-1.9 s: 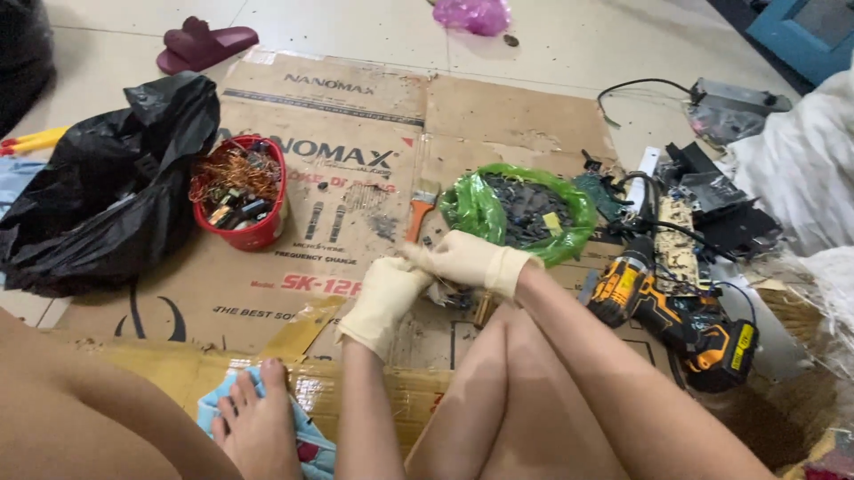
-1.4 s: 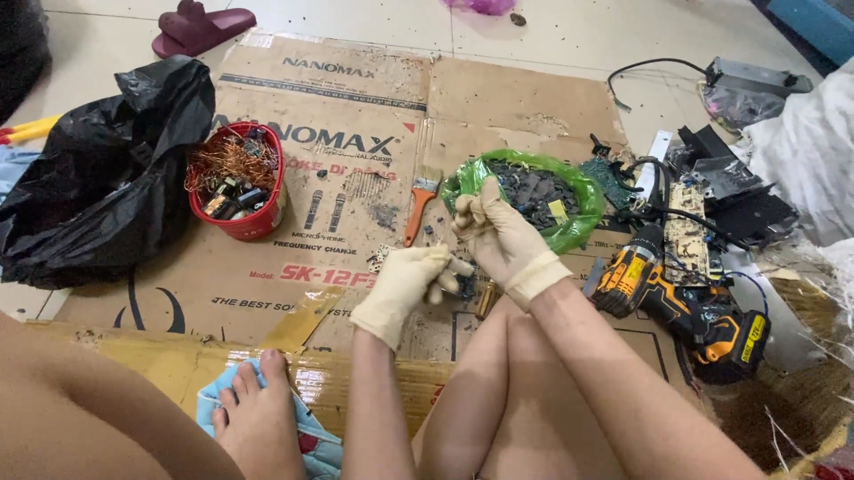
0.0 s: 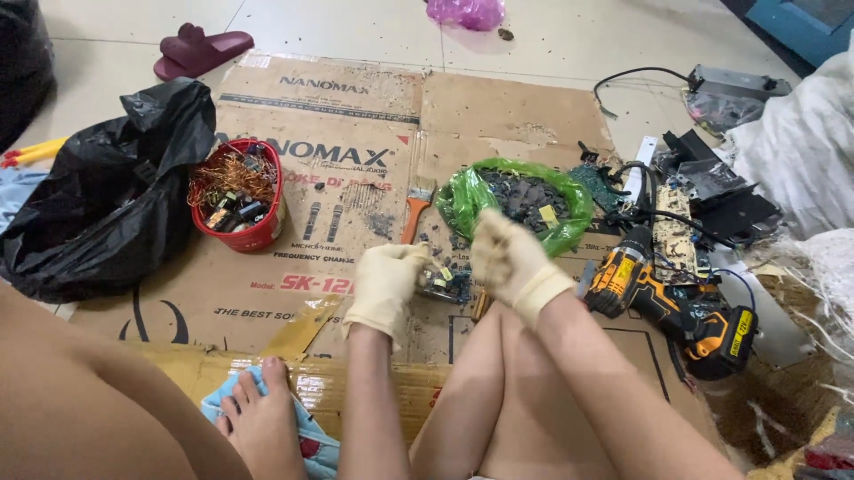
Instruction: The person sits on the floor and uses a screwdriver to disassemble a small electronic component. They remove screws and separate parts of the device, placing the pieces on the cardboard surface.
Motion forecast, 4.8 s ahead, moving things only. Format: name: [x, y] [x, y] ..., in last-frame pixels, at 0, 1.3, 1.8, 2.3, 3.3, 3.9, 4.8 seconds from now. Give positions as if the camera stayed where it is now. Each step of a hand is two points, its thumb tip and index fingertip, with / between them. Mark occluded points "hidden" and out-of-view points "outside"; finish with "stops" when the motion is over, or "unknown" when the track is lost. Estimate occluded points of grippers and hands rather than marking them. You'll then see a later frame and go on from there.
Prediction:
small copper-wound coil component: [427, 259] hidden [461, 261] hidden hidden hidden hidden
left hand: [432, 253]/[434, 264] [452, 230]/[463, 238] [400, 234]/[415, 242] [428, 217]/[437, 235] [471, 206]/[492, 229] [588, 297]/[572, 286] [518, 321]/[499, 315]
right hand: [495, 205]/[490, 233] [431, 273]/[424, 266] [480, 271]/[479, 259] [677, 353]/[676, 355] [745, 319]/[770, 317] [593, 286]/[560, 252] [489, 286]/[505, 289]

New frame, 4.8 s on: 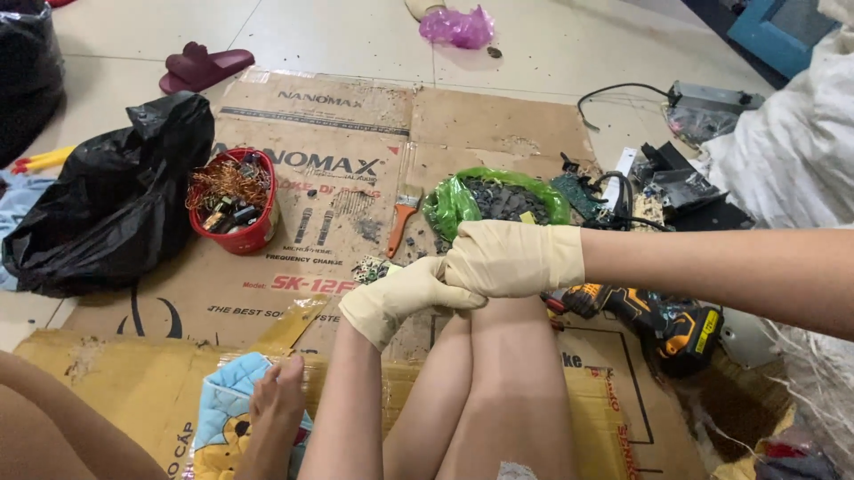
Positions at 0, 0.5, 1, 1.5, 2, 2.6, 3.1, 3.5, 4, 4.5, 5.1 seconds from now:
small copper-wound coil component: hidden [451, 249] [434, 224] [469, 236] [485, 250] [479, 264] [402, 269] [369, 264] [372, 264] [354, 273] [352, 265]
left hand: [484, 304]/[468, 299] [452, 243]/[446, 264] [411, 235]/[427, 214] [465, 225]/[442, 239] [472, 254]/[482, 257] [474, 269]/[461, 272] [383, 280]/[391, 276] [373, 267]/[379, 261] [381, 270]/[383, 275] [353, 261]/[362, 261] [356, 260]/[358, 251]
right hand: [458, 271]/[474, 275] [469, 254]/[474, 234] [433, 215]/[442, 217] [479, 218]/[451, 218] [492, 238]/[487, 246] [478, 252]/[484, 239] [411, 254]/[411, 264] [366, 266]/[359, 245] [369, 258]/[363, 261] [369, 272]/[363, 276] [357, 263]/[360, 262]

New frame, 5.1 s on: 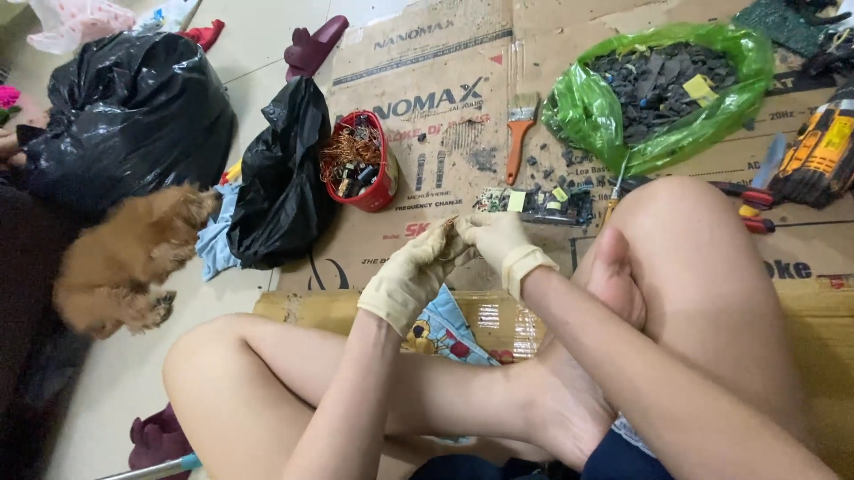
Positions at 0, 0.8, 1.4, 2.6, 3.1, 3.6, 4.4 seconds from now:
small copper-wound coil component: [455, 228] [450, 235] [457, 227] [465, 241] [475, 226] [459, 241] [459, 237]
left hand: [450, 227]/[453, 214] [463, 236]/[456, 211] [439, 233]/[453, 227] [475, 234]/[482, 256] [470, 239]/[482, 232] [461, 239]/[463, 254] [453, 240]/[456, 262]
right hand: [463, 223]/[469, 219] [449, 236]/[446, 240] [467, 221]/[472, 231] [473, 248]/[479, 246] [476, 229]/[481, 236] [445, 238]/[468, 242] [463, 253]/[485, 239]

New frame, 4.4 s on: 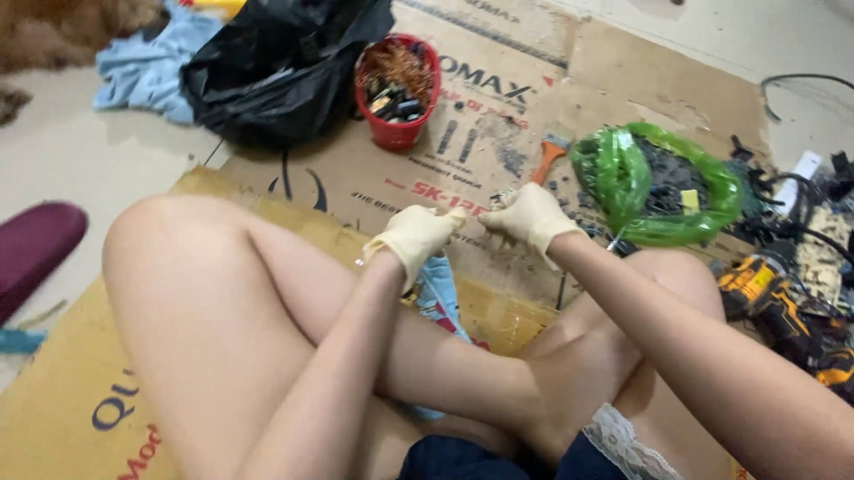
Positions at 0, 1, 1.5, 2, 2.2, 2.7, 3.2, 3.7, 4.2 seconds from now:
small copper-wound coil component: [472, 215] [483, 196] [468, 202] [449, 204] [440, 192] hidden hidden hidden hidden
left hand: [473, 215]/[447, 234] [474, 184]/[469, 180] [450, 190]/[458, 175] [446, 195]/[450, 190] [422, 185]/[430, 179] [394, 103]/[378, 74] [491, 172]/[482, 170] [606, 217]/[595, 222] [589, 268]/[592, 268]
right hand: [472, 231]/[492, 229] [495, 155]/[462, 199] [524, 217]/[482, 209] [630, 117]/[558, 102] [687, 121]/[561, 103] [687, 190]/[562, 162] [648, 193]/[557, 167] [683, 205]/[632, 205] [641, 240]/[619, 225]

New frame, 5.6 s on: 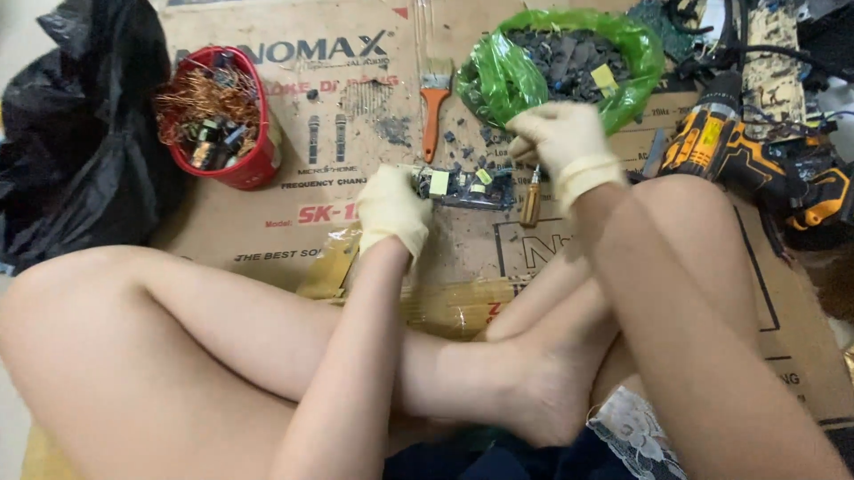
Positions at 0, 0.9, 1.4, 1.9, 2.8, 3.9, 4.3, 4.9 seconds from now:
small circuit board with yellow transformers: [462, 185] [451, 225] [436, 230] [435, 231] [442, 227] [447, 227] [427, 230] [447, 227]
screwdriver with amber handle: [532, 193] [528, 161] [463, 224] [450, 239] [453, 215] [434, 204] [440, 224] [447, 249]
left hand: [445, 217]/[432, 192] [436, 254]/[419, 212] [429, 222]/[403, 207] [428, 221]/[405, 205] [425, 228]/[408, 210] [421, 234]/[408, 217] [423, 234]/[411, 217] [425, 239]/[416, 222]
right hand: [513, 126]/[514, 127] [530, 179]/[543, 193] [472, 233]/[474, 231] [456, 243]/[460, 243] [459, 225]/[465, 235] [458, 194]/[464, 196] [448, 228]/[465, 228] [448, 255]/[459, 267]

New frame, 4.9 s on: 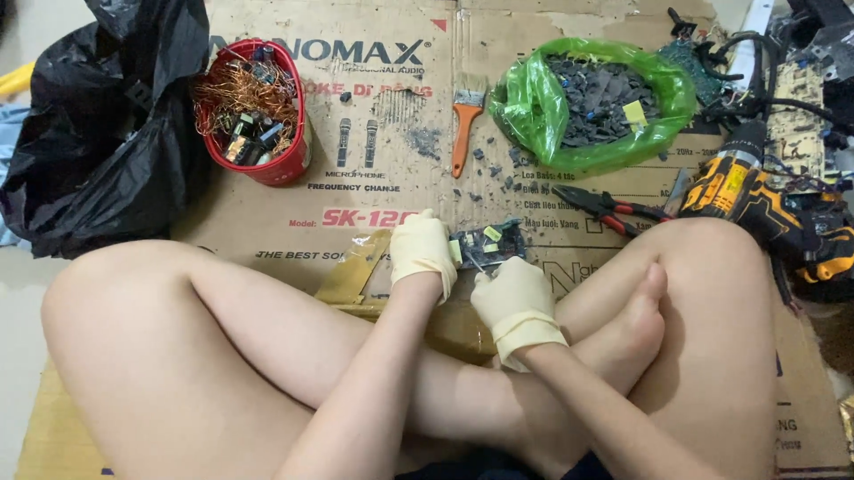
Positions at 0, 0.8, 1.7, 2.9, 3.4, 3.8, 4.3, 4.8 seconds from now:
small circuit board with yellow transformers: [480, 247] [491, 249] [660, 165] [702, 182] [708, 191] [715, 199] [715, 197] [722, 191]
screwdriver with amber handle: [483, 272] [515, 247] [827, 272] outside outside outside outside outside
left hand: [456, 256]/[449, 238] [474, 279]/[464, 231] [673, 213]/[612, 176] [693, 223]/[646, 180] [696, 229]/[657, 182] [699, 236]/[655, 187] [698, 234]/[656, 182] [703, 236]/[664, 188]
right hand: [483, 278]/[491, 289] [514, 253]/[518, 263] [842, 308]/outside outside outside outside outside outside

